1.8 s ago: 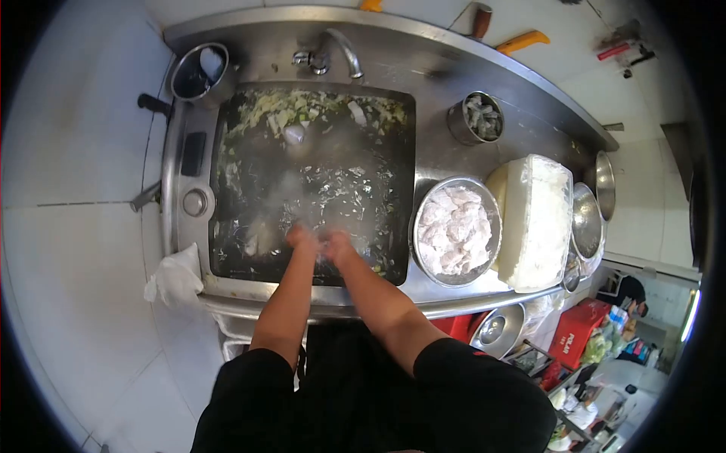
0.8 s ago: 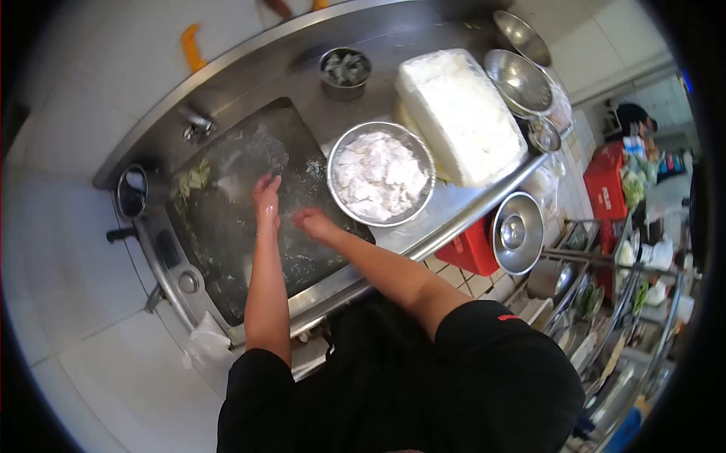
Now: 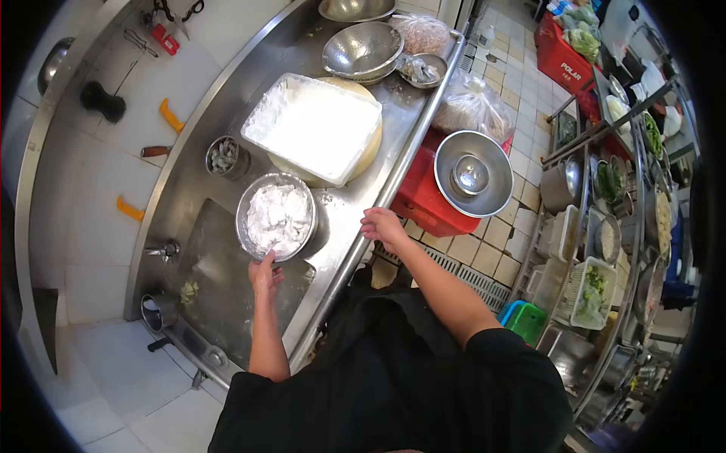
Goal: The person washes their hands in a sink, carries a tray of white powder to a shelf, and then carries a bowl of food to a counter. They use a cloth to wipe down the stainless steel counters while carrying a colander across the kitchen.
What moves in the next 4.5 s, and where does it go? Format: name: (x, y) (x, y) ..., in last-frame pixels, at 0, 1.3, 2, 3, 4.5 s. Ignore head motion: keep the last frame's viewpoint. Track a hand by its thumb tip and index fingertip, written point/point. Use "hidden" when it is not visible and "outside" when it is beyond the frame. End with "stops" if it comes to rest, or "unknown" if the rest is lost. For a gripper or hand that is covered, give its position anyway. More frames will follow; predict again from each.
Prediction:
rectangular tray of white powder: (312, 127) (454, 195) (527, 351) outside outside
steel colander for floured meat: (276, 216) (319, 243) hidden hidden hidden
left hand: (273, 253)/(267, 258) (422, 125)/(413, 134) (569, 308)/(552, 302) outside (570, 445)/(562, 443)
right hand: (367, 215)/(365, 215) (494, 249)/(497, 246) (501, 399)/(506, 398) outside outside

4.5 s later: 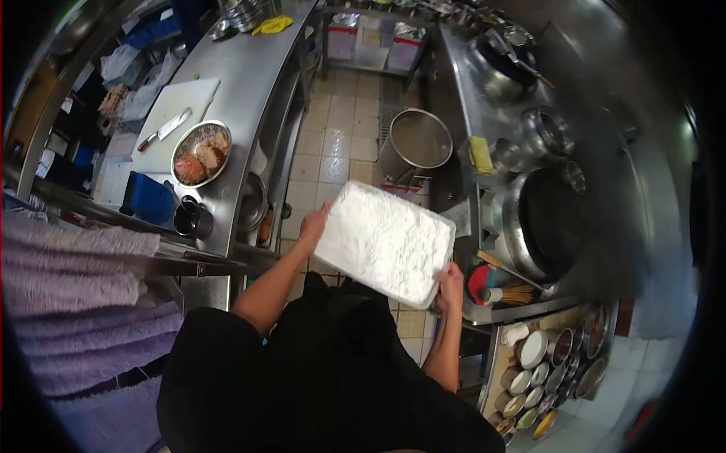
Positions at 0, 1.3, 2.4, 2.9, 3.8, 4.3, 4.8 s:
rectangular tray of white powder: (385, 242) (322, 124) (297, 110) (298, 112) (259, 133) (251, 137) hidden
white bucket with brown lid and green cloth: hidden (261, 144) (252, 155) (271, 146) (276, 161) (277, 156) (277, 126)
left hand: (328, 203)/(329, 221) (281, 136)/(281, 146) (244, 158)/(249, 164) (270, 154)/(271, 156) (276, 171)/(273, 174) (278, 166)/(275, 168) (271, 132)/(270, 135)
right hand: (438, 275)/(443, 274) (357, 118)/(357, 116) (322, 109)/(325, 108) (320, 104)/(318, 104) (267, 140)/(271, 142) (257, 138)/(253, 142) (331, 128)/(329, 131)

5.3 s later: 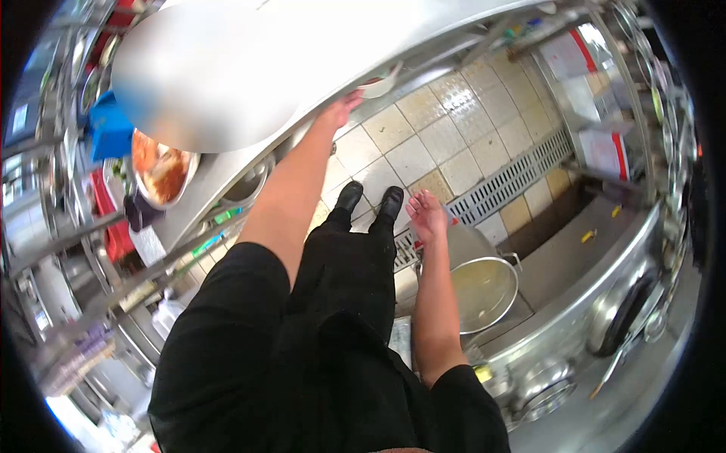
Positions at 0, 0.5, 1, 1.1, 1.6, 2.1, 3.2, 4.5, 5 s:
left hand: (346, 88)/(353, 87) (274, 274)/(269, 274) (231, 338)/(233, 335) (238, 347)/(242, 345) (225, 367)/(229, 365) (245, 373)/(247, 368) (108, 324)/(111, 320) (107, 317)/(109, 316) (107, 317)/(109, 316)
right hand: (427, 194)/(422, 191) (396, 189)/(392, 194) (232, 249)/(232, 251) (217, 263)/(218, 264) (164, 320)/(164, 320) (141, 310)/(142, 311) (105, 249)/(107, 248) (68, 266)/(75, 260) (72, 262)/(73, 261)

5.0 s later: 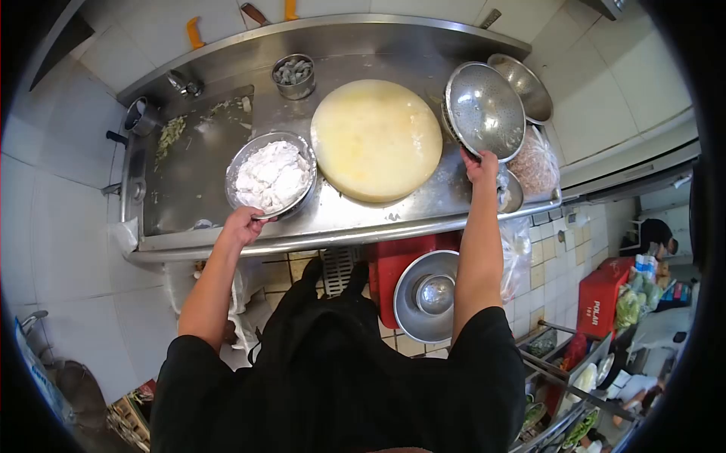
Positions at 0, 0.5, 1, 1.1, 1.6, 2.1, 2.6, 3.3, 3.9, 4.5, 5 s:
steel colander for floured meat: (270, 174) (240, 178) (147, 267) (144, 280) (158, 275) (219, 229) (417, 300) (571, 365) (605, 339) (629, 315) (632, 317)
empty steel colander nested in a bowl: (484, 111) (381, 100) (259, 167) (247, 164) (160, 169) (160, 169) (160, 169) hidden hidden hidden hidden
left hand: (259, 212)/(262, 212) (225, 222)/(225, 223) (155, 306)/(157, 305) (154, 315)/(156, 316) (165, 312)/(166, 314) (196, 266)/(200, 259) (370, 314)/(372, 307) (487, 324)/(487, 312) (594, 286)/(592, 282) (584, 246)/(580, 244) (630, 280)/(627, 279)
right hand: (480, 150)/(478, 143) (413, 156)/(408, 148) (314, 182)/(316, 181) (301, 176)/(304, 177) (221, 189)/(223, 185) (315, 264)/(313, 250) (430, 345)/(432, 320) (556, 389)/(557, 376) (597, 356)/(595, 348) (625, 325)/(623, 320) (630, 322)/(626, 320)

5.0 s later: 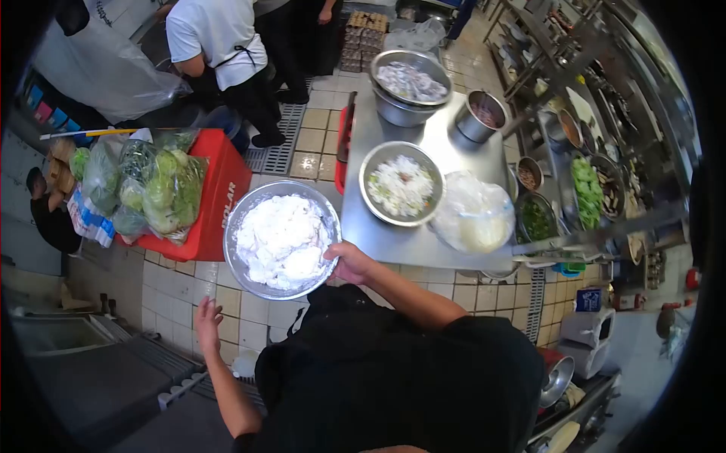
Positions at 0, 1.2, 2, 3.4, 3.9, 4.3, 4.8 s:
steel colander for floured meat: (282, 240) (330, 45) (425, 32) (533, 52) (526, 31) (519, 17) (506, 0)
left hand: (213, 307)/(210, 301) (287, 57)/(289, 63) (408, 22)/(408, 27) (466, 27)/(463, 28) (455, 29)/(451, 30) (493, 13)/(492, 14) outside
right hand: (327, 253)/(309, 245) (335, 55)/(334, 61) (416, 30)/(421, 40) (534, 51)/(533, 56) (530, 32)/(528, 35) (522, 20)/(519, 22) (511, 4)/(507, 4)

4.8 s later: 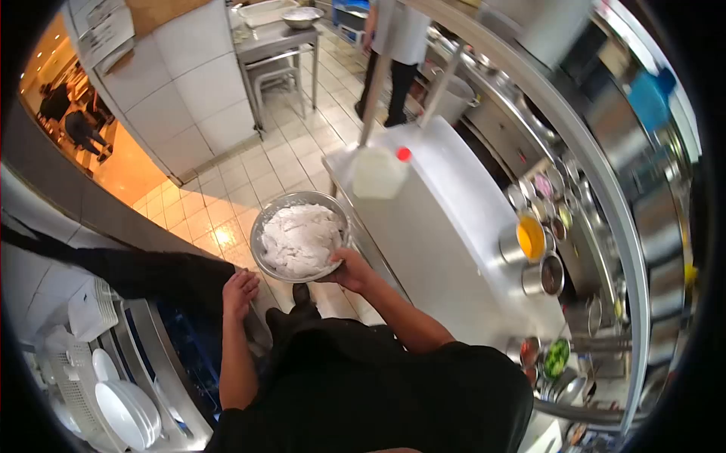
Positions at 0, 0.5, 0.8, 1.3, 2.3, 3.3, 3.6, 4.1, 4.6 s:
steel colander for floured meat: (301, 236) (276, 134) (286, 105) (299, 49) (320, 8) outside outside (313, 10) (303, 2)
left hand: (244, 272)/(248, 269) (233, 154)/(238, 159) (198, 194)/(195, 199) (209, 158)/(205, 161) (295, 27)/(296, 29) (282, 29)/(284, 30) (282, 30)/(284, 32) (276, 25)/(272, 28) (308, 2)/outside
right hand: (333, 257)/(317, 249) (293, 145)/(288, 145) (297, 111)/(293, 115) (303, 53)/(305, 56) (327, 7)/(330, 9) (313, 0)/outside outside (317, 16)/(322, 16) (314, 3)/outside

